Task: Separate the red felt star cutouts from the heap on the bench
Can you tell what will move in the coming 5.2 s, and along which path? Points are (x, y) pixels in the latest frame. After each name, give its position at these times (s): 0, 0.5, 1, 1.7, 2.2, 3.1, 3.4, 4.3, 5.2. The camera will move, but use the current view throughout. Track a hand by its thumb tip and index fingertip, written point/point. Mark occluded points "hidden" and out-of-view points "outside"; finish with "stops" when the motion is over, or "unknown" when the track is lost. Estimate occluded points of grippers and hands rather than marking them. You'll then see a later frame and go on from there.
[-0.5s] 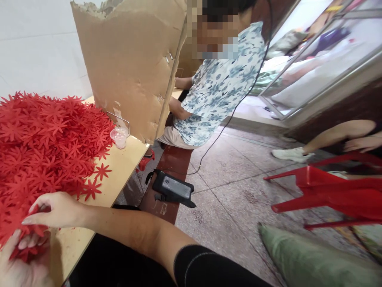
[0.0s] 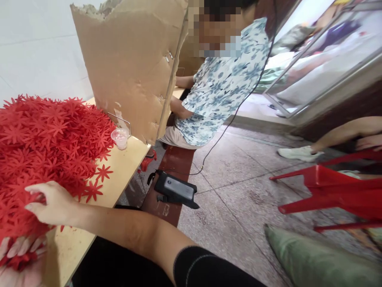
small stack of red felt stars: (27, 243) (25, 245) (21, 248) (20, 249) (32, 237) (28, 248) (22, 253) (40, 243) (44, 241)
right hand: (19, 212)/(23, 191) (8, 240)/(21, 231) (34, 201)/(28, 191) (20, 241)/(27, 237) (36, 202)/(46, 211) unknown

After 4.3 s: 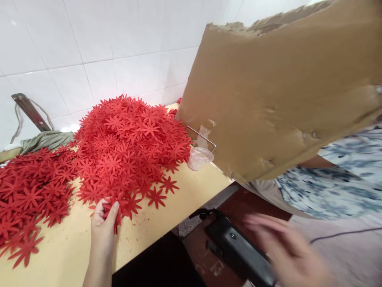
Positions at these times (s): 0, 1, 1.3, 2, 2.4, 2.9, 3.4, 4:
small stack of red felt stars: (113, 213) (114, 212) (113, 211) (115, 209) (119, 208) (106, 214) (110, 209) (110, 212)
left hand: (120, 201)/(112, 203) (120, 205)/(113, 199) (120, 204)/(113, 198) (121, 204)/(114, 199) (123, 202)/(114, 199) (111, 202)/(103, 203) (113, 203)/(106, 199) (113, 199)/(112, 202)

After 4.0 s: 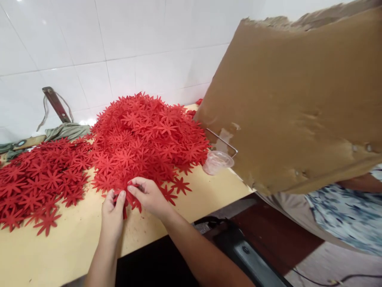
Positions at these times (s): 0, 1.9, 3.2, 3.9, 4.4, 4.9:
small stack of red felt stars: (122, 201) (104, 176) (114, 186) (99, 189) (106, 191) (113, 194)
left hand: (126, 189)/(125, 192) (107, 162)/(101, 164) (120, 179)/(112, 178) (103, 179)/(98, 177) unknown
right hand: (126, 188)/(127, 192) (124, 149)/(126, 138) (106, 182)/(111, 175) unknown

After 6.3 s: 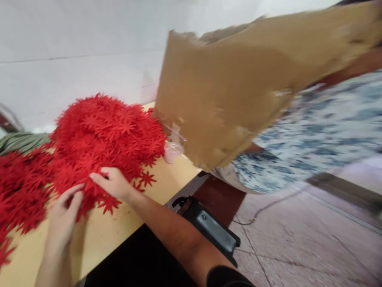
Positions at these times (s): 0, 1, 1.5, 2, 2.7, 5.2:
small stack of red felt stars: (76, 199) (66, 194) (77, 200) (83, 195) (85, 195) hidden
left hand: (84, 191)/(84, 187) (74, 183)/(70, 186) (82, 189)/(78, 186) (90, 193)/(82, 180) (90, 190)/(87, 189) unknown
right hand: (90, 176)/(103, 183) (89, 166)/(92, 152) (72, 200)/(79, 193) (88, 179)/(95, 180) (87, 191)/(89, 188) (95, 183)/(94, 181)

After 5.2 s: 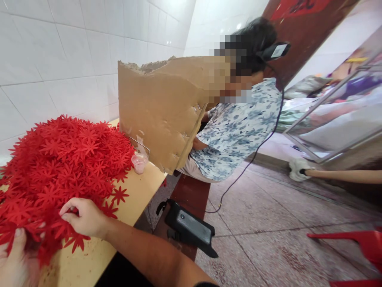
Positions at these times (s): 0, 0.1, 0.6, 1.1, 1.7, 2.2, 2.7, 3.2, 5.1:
small stack of red felt stars: hidden (26, 238) (55, 236) (54, 237) (43, 243) (37, 243) (22, 239) (23, 224) (28, 239)
right hand: (60, 219)/(59, 216) (62, 216)/(60, 209) (72, 200)/(73, 201) (62, 214)/(67, 212) (72, 205)/(72, 201) (53, 209)/(61, 201) (49, 214)/(47, 210) (33, 211)/(35, 201) unknown

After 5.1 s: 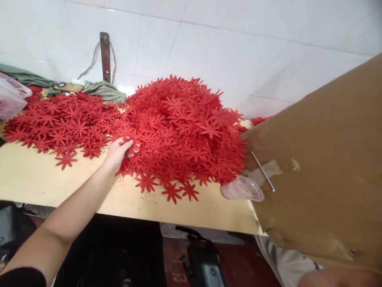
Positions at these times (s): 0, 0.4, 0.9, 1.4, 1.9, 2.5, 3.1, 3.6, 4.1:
small stack of red felt stars: (127, 146) (132, 149) (129, 154) (125, 150) (139, 170) (137, 157) (133, 149) (131, 147) (132, 139)
red felt star cutout: hidden hidden hidden hidden hidden (157, 151) (155, 149) (150, 145) (150, 148)
left hand: (135, 141)/(133, 143) (144, 145)/(138, 145) (140, 154)/(131, 151) (135, 150)/(129, 147) (147, 164)/(137, 171) (148, 152)/(141, 158) (143, 143)/(136, 152) (143, 141)/(137, 147) (141, 135)/(137, 136)

